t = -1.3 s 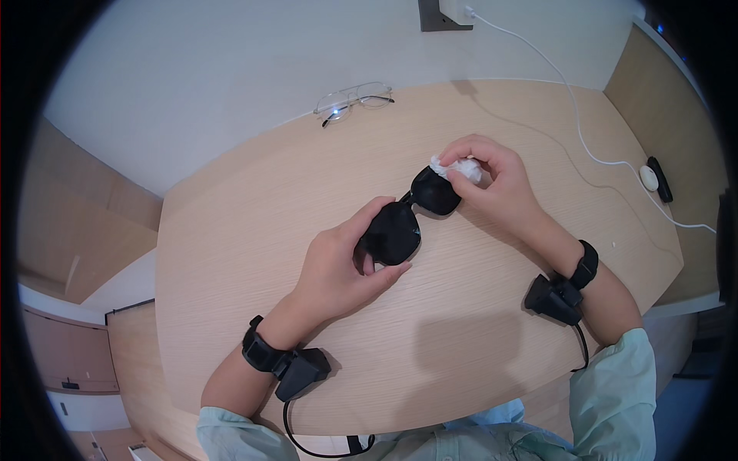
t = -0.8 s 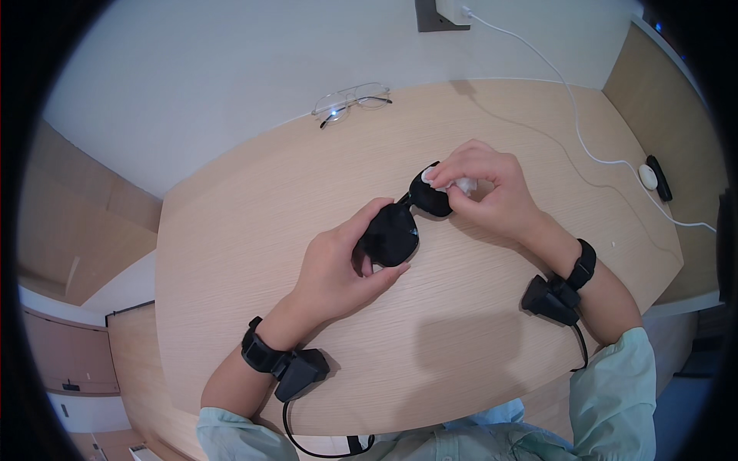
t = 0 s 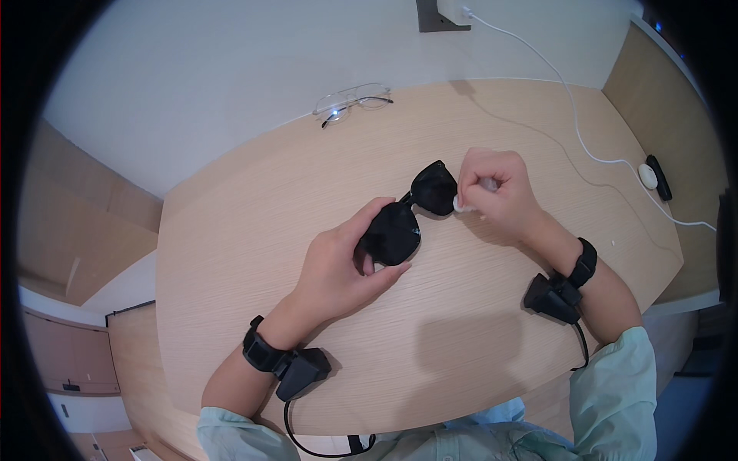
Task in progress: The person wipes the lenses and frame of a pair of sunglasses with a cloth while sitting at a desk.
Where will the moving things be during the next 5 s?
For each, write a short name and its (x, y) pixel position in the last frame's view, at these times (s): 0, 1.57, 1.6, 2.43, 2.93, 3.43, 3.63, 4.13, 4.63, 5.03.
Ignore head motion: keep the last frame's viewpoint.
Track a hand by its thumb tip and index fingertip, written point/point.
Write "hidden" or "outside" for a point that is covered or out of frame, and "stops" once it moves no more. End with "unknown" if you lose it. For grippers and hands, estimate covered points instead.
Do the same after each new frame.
white cleaning cloth: (474, 194) (467, 177) (467, 177) (469, 182) (475, 194) (467, 179) (471, 182) stops
right hand: (462, 195)/(464, 201) (455, 176)/(444, 172) (455, 176)/(445, 172) (456, 179)/(449, 181) (460, 200)/(466, 210) (455, 179)/(444, 175) (455, 184)/(452, 187) (465, 174)/(461, 178) (459, 182)/(455, 186) (464, 169)/(463, 176)

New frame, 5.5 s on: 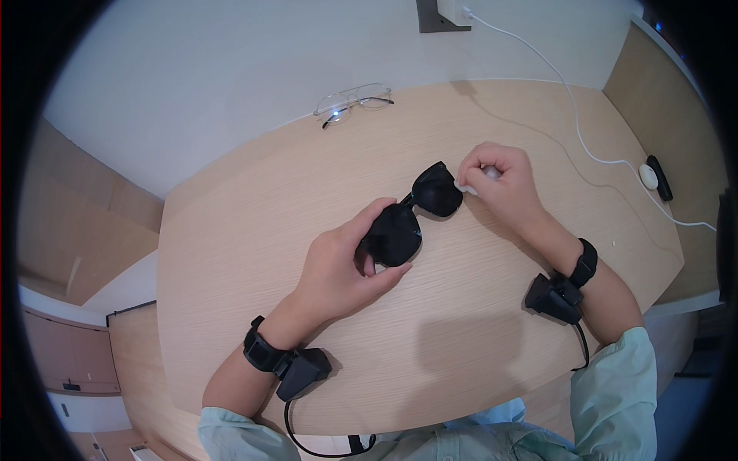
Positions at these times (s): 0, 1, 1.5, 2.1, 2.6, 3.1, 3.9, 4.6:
black sunglasses: (408, 209) (407, 208) (408, 208) (407, 208) (402, 204) (398, 199) (386, 199) (393, 204)
white cleaning cloth: (479, 181) (474, 196) (474, 184) (474, 194) (471, 185) (472, 146) (448, 168) (457, 158)
left hand: (400, 270)/(392, 202) (400, 271)/(393, 203) (399, 271)/(392, 204) (399, 270)/(391, 204) (407, 267)/(386, 200) (401, 251)/(379, 197) (379, 229)/(372, 200) (378, 253)/(371, 196)
right hand: (466, 170)/(466, 178) (459, 188)/(459, 195) (458, 177)/(459, 185) (468, 172)/(460, 181) (461, 191)/(446, 177) (480, 137)/(473, 117) (440, 173)/(446, 150) (451, 164)/(456, 140)

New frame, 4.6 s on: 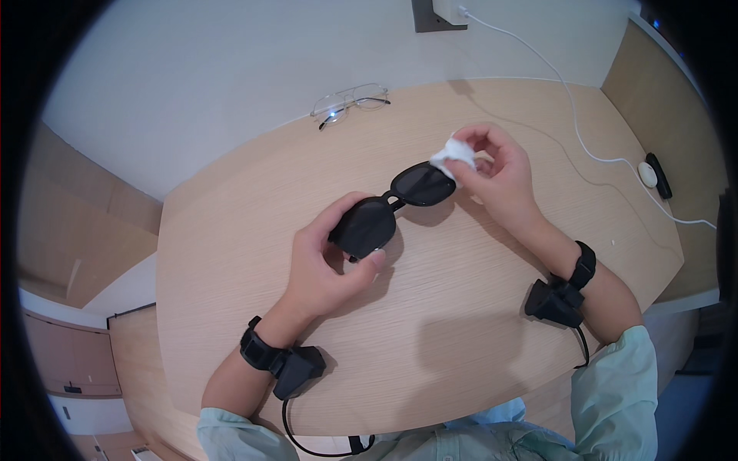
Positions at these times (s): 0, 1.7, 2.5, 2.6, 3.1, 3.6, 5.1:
white cleaning cloth: (454, 157) (452, 168) (451, 174) (463, 168) (465, 156) stops
left hand: (375, 253)/(369, 196) (396, 271)/(383, 200) (392, 259)/(376, 196) stops
right hand: (449, 163)/(453, 139) (447, 173)/(438, 150) (447, 181)/(430, 164) (458, 171)/(443, 153) (474, 145)/(461, 122) (465, 141)/(455, 119) (467, 136)/(454, 125)

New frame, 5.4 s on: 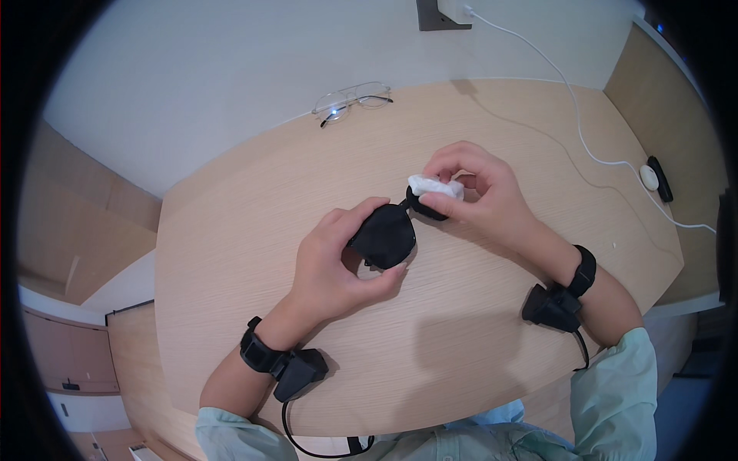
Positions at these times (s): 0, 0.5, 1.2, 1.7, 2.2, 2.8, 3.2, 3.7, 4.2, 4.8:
white cleaning cloth: (436, 188) (436, 184) (455, 171) (437, 197) (445, 175) (434, 207) (447, 173) (446, 187) (440, 207) (452, 174)
right hand: (430, 190)/(428, 172) (432, 194)/(421, 185) (446, 165)/(442, 158) (430, 206)/(419, 197) (438, 183)/(428, 173) (432, 215)/(418, 204) (443, 177)/(435, 167) (438, 193)/(430, 183) (436, 216)/(424, 206) (441, 174)/(437, 167)

